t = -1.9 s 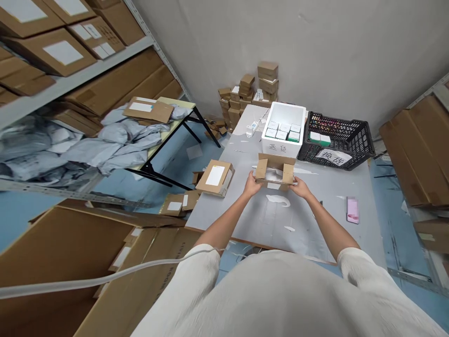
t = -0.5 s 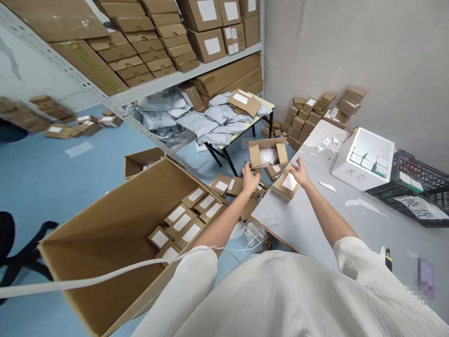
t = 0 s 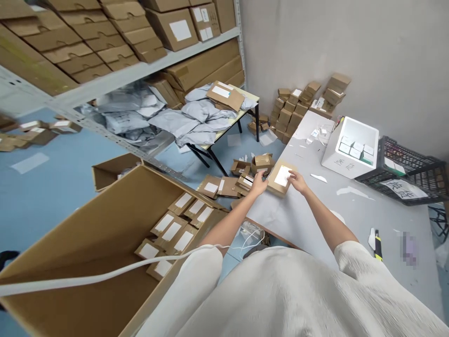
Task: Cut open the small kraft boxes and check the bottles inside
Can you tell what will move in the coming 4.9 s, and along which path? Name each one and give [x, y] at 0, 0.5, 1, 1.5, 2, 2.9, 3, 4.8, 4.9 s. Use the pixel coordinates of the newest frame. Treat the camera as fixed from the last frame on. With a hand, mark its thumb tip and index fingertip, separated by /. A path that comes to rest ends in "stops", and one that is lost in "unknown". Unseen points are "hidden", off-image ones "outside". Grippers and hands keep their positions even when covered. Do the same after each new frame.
taped kraft box with white labels: [280, 179] [282, 178] [302, 187] [340, 208] [341, 208] [334, 213] [334, 214] [338, 208] [337, 207]
left hand: [267, 181]/[265, 170] [279, 186]/[277, 175] [305, 196]/[302, 185] [354, 220]/[352, 209] [361, 224]/[358, 214] [354, 213]/[349, 202] [354, 211]/[349, 201] [375, 234]/[380, 225] [376, 234]/[380, 225]
right hand: [286, 178]/[287, 171] [289, 188]/[288, 182] [315, 199]/[315, 196] [366, 225]/[364, 224] [380, 227]/[376, 220] [377, 226]/[377, 219] [375, 228]/[376, 220] [403, 257]/[401, 250] [402, 257]/[402, 250]

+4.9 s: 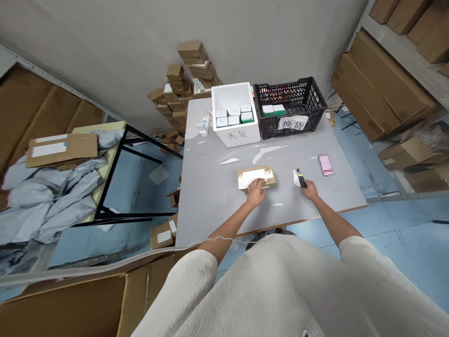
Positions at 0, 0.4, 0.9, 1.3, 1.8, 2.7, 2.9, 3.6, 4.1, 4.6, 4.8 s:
taped kraft box with white labels: [256, 178] [259, 176] [257, 177] [253, 179] [241, 184] [239, 184] [239, 184] [243, 183] [249, 183] [252, 180] [252, 180]
black and yellow utility knife: [301, 179] [300, 179] [286, 174] [273, 170] [256, 175] [257, 174] [256, 174] [261, 174] [270, 173] [290, 169] [295, 167]
left hand: [263, 191]/[266, 180] [265, 190]/[268, 180] [262, 190]/[266, 180] [245, 195]/[251, 185] [233, 202]/[239, 189] [231, 203]/[238, 190] [232, 203]/[238, 190] [233, 202]/[240, 189] [237, 201]/[243, 186] [242, 197]/[247, 187] [247, 193]/[250, 184]

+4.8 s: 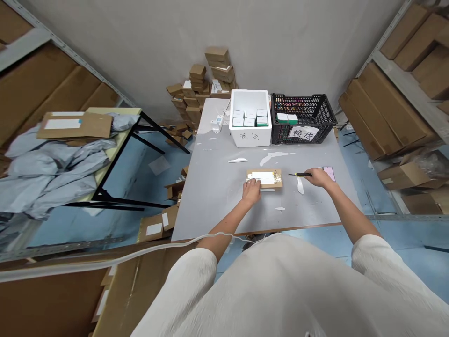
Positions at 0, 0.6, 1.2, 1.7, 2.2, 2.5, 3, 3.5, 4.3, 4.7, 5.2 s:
black and yellow utility knife: [302, 174] [298, 177] [294, 175] [294, 180] [291, 179] [294, 181] [294, 183] [294, 180] [290, 182] [299, 174] [273, 169]
left hand: [258, 191]/[261, 184] [272, 185]/[274, 179] [271, 186]/[273, 179] [271, 186]/[273, 179] [271, 186]/[274, 179] [272, 186]/[274, 179] [271, 186]/[274, 178] [269, 177]/[273, 170] [267, 177]/[271, 169] [267, 178]/[271, 169] [263, 187]/[265, 179]
right hand: [306, 177]/[305, 177] [300, 180]/[299, 181] [299, 176]/[296, 177] [297, 181]/[295, 184] [295, 181]/[293, 182] [296, 184]/[295, 187] [294, 184]/[296, 188] [295, 182]/[293, 181] [292, 185]/[288, 179] [299, 179]/[297, 173] [275, 174]/[274, 169]

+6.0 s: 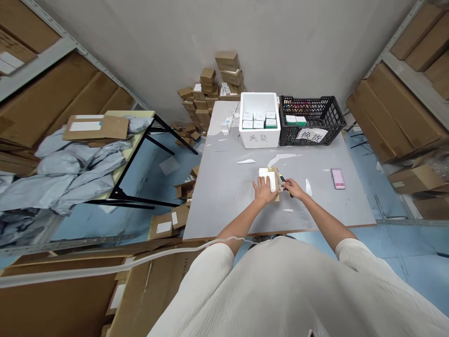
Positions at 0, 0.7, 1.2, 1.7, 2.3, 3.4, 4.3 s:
taped kraft box with white labels: [269, 183] [261, 185] [259, 186] stops
black and yellow utility knife: [284, 183] [285, 187] [289, 186] [285, 188] [290, 195] [286, 192] [292, 184]
left hand: [277, 190]/[269, 177] [266, 194]/[273, 181] [264, 195]/[271, 187] [264, 196]/[271, 189] [264, 196]/[271, 190] [262, 188]/[269, 177] [264, 190]/[268, 177]
right hand: [280, 182]/[284, 184] [281, 183]/[283, 186] [291, 188]/[291, 189] [285, 190]/[289, 192] [287, 197]/[291, 199] [288, 196]/[283, 190] [292, 188]/[292, 183]

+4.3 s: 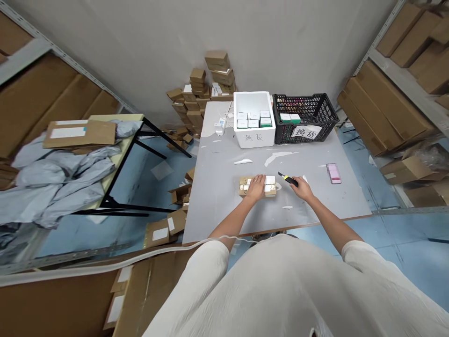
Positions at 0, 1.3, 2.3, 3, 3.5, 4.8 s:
taped kraft box with white labels: [257, 186] [263, 188] [266, 193] [262, 186] [258, 186] [263, 184]
black and yellow utility knife: [290, 180] [280, 178] [285, 176] [271, 181] [259, 183] [281, 178]
left hand: [263, 187]/[266, 175] [252, 192]/[249, 179] [252, 190]/[249, 185] [251, 198]/[257, 186] [248, 203]/[254, 189] [256, 196]/[257, 186]
right hand: [291, 184]/[290, 179] [280, 182]/[281, 181] [284, 180]/[285, 180] [273, 182]/[272, 183] [259, 185]/[259, 185] [277, 183]/[280, 183]

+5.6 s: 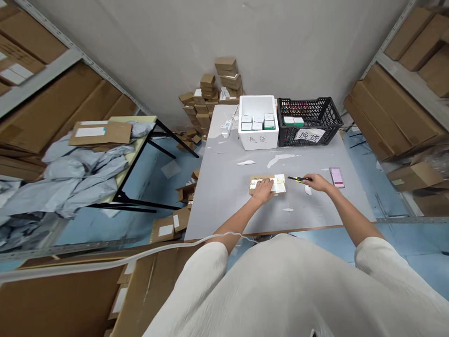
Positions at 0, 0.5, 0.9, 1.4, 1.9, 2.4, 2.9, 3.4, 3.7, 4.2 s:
black and yellow utility knife: [301, 179] [297, 181] [294, 182] [303, 185] [296, 185] [296, 184] [304, 175] [281, 173] [273, 175] [276, 180]
left hand: [272, 193]/[273, 183] [273, 191]/[275, 184] [273, 192]/[275, 185] [276, 189]/[276, 179] [271, 183]/[274, 176] [269, 185]/[274, 174] [270, 185]/[275, 175] [269, 191]/[269, 182] [263, 191]/[263, 186] [269, 186]/[259, 177]
right hand: [304, 181]/[303, 182] [300, 181]/[298, 182] [296, 181]/[296, 185] [302, 184]/[303, 187] [298, 189]/[295, 185] [297, 187]/[295, 183] [303, 182]/[301, 177] [284, 178]/[282, 173] [275, 180]/[274, 176] [274, 184]/[275, 183]

